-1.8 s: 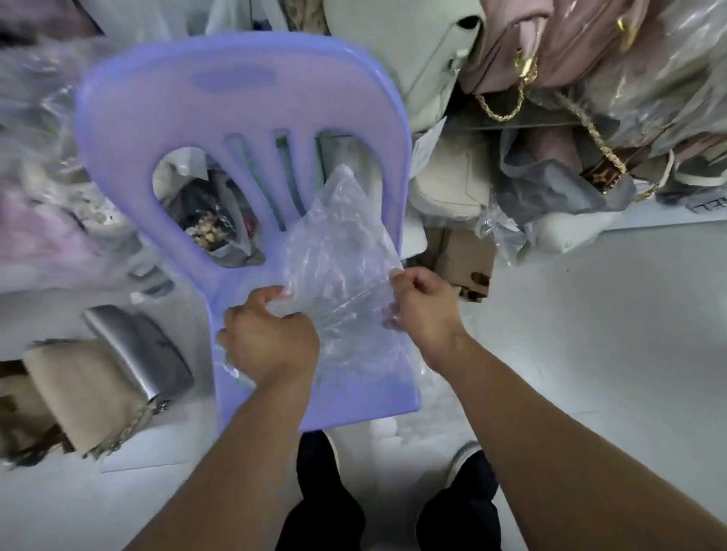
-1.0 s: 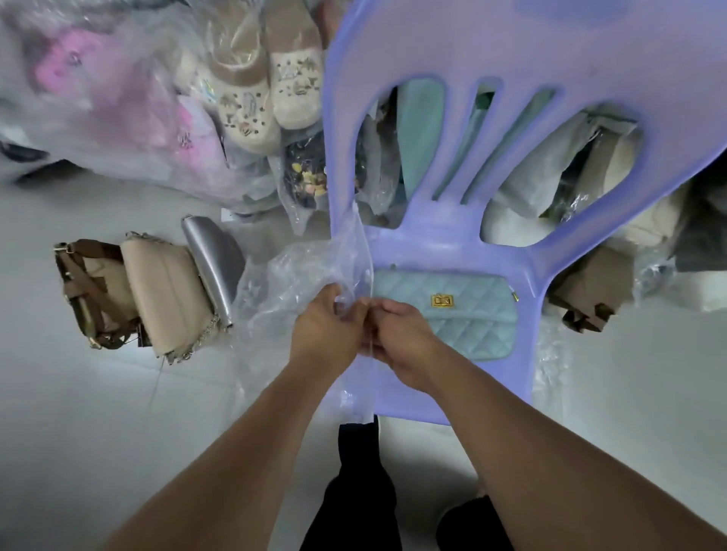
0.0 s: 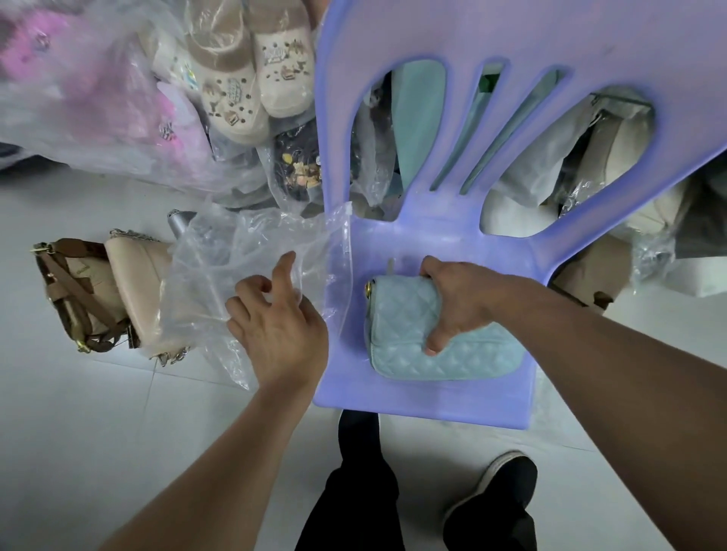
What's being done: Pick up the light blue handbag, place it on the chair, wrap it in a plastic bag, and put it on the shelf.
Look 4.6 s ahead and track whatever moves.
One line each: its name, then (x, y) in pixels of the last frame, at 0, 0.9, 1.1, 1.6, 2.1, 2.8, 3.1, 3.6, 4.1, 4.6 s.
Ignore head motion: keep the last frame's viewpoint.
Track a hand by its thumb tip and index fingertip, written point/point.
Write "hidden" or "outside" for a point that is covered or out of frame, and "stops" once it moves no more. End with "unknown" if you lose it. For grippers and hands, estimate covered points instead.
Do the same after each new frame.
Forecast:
light blue quilted handbag: (443, 327) (419, 324) (428, 348) (419, 368) (411, 344) (392, 358) (388, 365) (377, 289) (457, 260) (437, 213)
clear plastic zip bag: (252, 278) (301, 329) (322, 319) (306, 275) (288, 271) (321, 280) (340, 312) (402, 331) (488, 288) (479, 233)
left hand: (287, 306)/(283, 259) (364, 353)/(368, 350) (337, 332)/(348, 306) (359, 357)/(393, 306) (388, 391)/(395, 340) (327, 321)/(389, 337) (387, 360)/(404, 366) (424, 341)/(465, 375) (407, 295)/(423, 327) (381, 237)/(358, 242)
right hand: (425, 357)/(424, 287) (432, 386)/(442, 292) (430, 398)/(448, 317) (381, 373)/(451, 275) (386, 358)/(429, 294) (396, 341)/(413, 306) (450, 297)/(445, 344) (491, 254)/(489, 284) (606, 200)/(577, 261) (629, 222)/(584, 272)

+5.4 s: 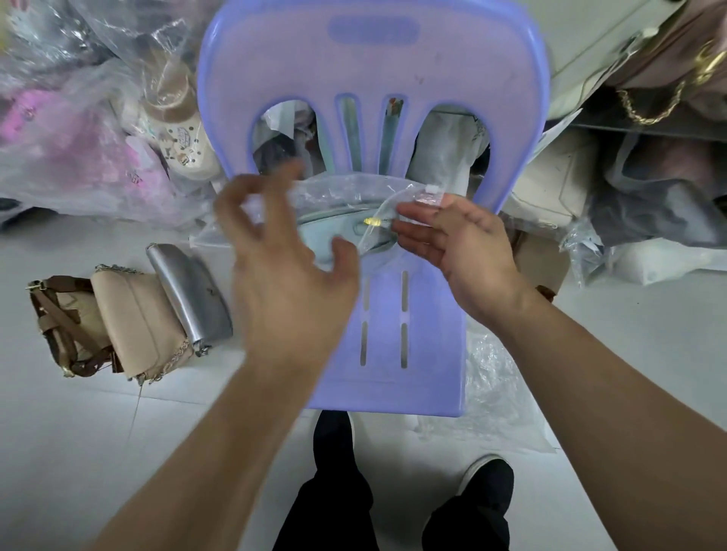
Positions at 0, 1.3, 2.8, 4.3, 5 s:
light blue quilted handbag: (350, 233) (344, 230) (376, 219) hidden hidden
clear plastic zip bag: (341, 222) (348, 226) (386, 245) hidden hidden
left hand: (338, 239)/(302, 170) (219, 251)/(221, 244) (214, 148)/(251, 197) unknown
right hand: (431, 213)/(413, 205) (469, 179)/(463, 178) (454, 229)/(437, 210) unknown

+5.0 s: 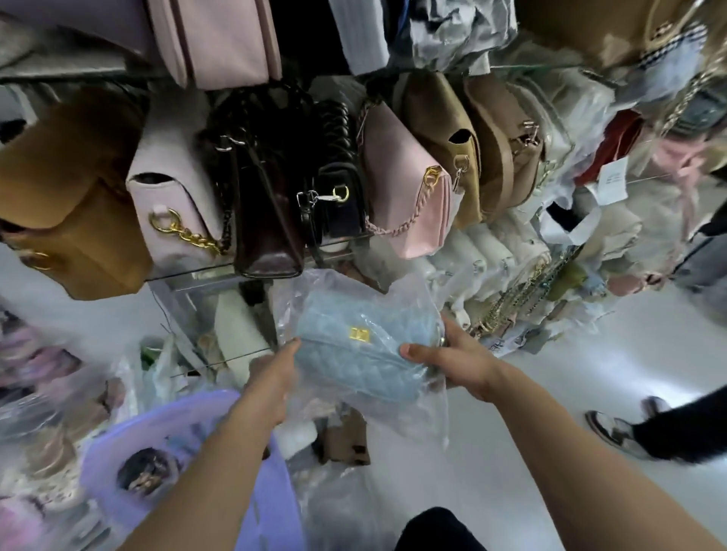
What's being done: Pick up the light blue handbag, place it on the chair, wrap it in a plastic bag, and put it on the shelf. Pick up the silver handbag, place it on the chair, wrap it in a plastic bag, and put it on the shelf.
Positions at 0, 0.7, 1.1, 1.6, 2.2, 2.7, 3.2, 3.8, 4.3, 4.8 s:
light blue quilted handbag: (363, 344) (378, 285) (398, 289) (387, 281) (371, 278) (371, 278) hidden hidden hidden hidden
clear plastic zip bag: (363, 347) (375, 292) (396, 297) (385, 290) (372, 285) (372, 285) hidden hidden hidden hidden
left hand: (300, 335)/(293, 363) (377, 291)/(362, 277) (389, 262)/(374, 265) (369, 283)/(359, 283) (282, 383)/(271, 358) outside outside outside outside outside
right hand: (401, 352)/(416, 318) (395, 301)/(415, 285) (387, 300)/(408, 274) (388, 299)/(423, 278) (317, 376)/(330, 320) outside/(172, 508) outside outside outside outside

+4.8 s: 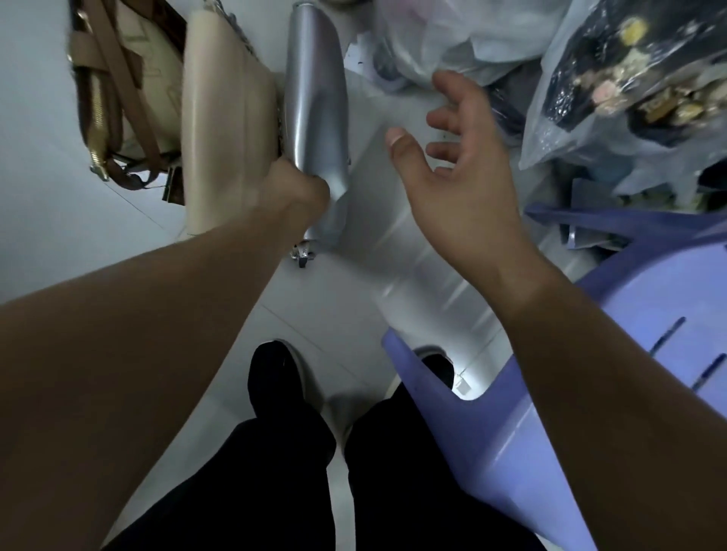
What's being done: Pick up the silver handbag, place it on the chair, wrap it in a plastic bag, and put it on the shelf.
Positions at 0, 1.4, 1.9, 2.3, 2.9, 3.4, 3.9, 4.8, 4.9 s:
silver handbag: (316, 125) outside outside (705, 385) outside outside stops

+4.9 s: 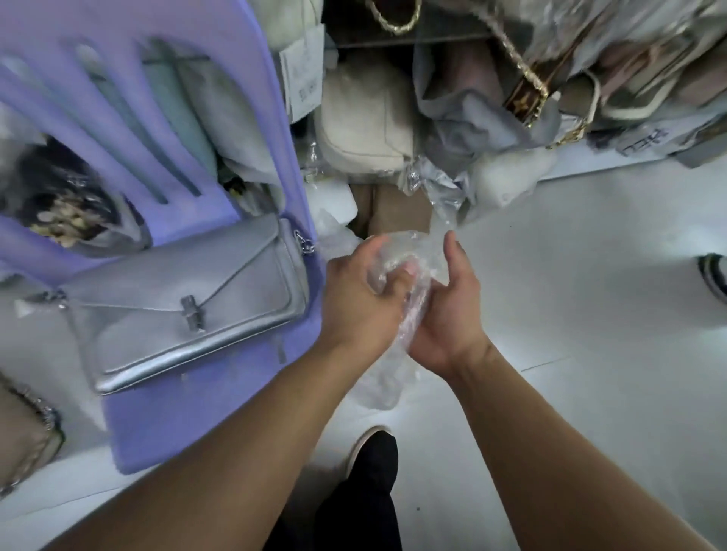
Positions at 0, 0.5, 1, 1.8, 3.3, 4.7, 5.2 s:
silver handbag: (187, 304) (187, 304) (187, 304) (187, 304) (187, 304) (77, 370) (57, 363)
large crinkled clear plastic bag: (395, 307) (60, 292) outside outside outside outside outside
left hand: (412, 262)/(387, 230) outside/(1, 369) outside outside outside outside outside
right hand: (438, 230)/(373, 253) (214, 273)/(206, 266) outside outside (90, 303)/(92, 285) outside outside/(8, 154)

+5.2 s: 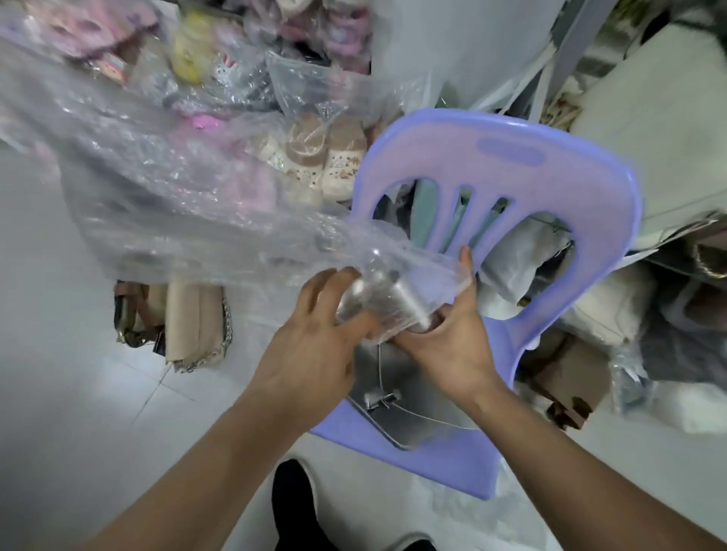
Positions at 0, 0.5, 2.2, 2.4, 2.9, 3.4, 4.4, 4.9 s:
silver handbag: (403, 358) (414, 352) (434, 366) (428, 367) (438, 366) (455, 364) (449, 352) (451, 392)
large crinkled clear plastic bag: (216, 199) (298, 201) (392, 226) (400, 237) (389, 251) (399, 250) (449, 279) (447, 331)
left hand: (329, 359)/(372, 329) (346, 298)/(349, 292) (332, 294)/(335, 282) (365, 328)/(372, 327) (377, 303)/(418, 320) (436, 388)/(398, 321) (448, 389)/(399, 350) (394, 316)/(417, 339)
right hand: (374, 327)/(463, 245) (430, 326)/(448, 338) (460, 380)/(455, 362) (470, 390)/(461, 364) (456, 391)/(461, 366) (539, 290)/(525, 281) (481, 355)/(467, 377) (490, 323)/(463, 353)

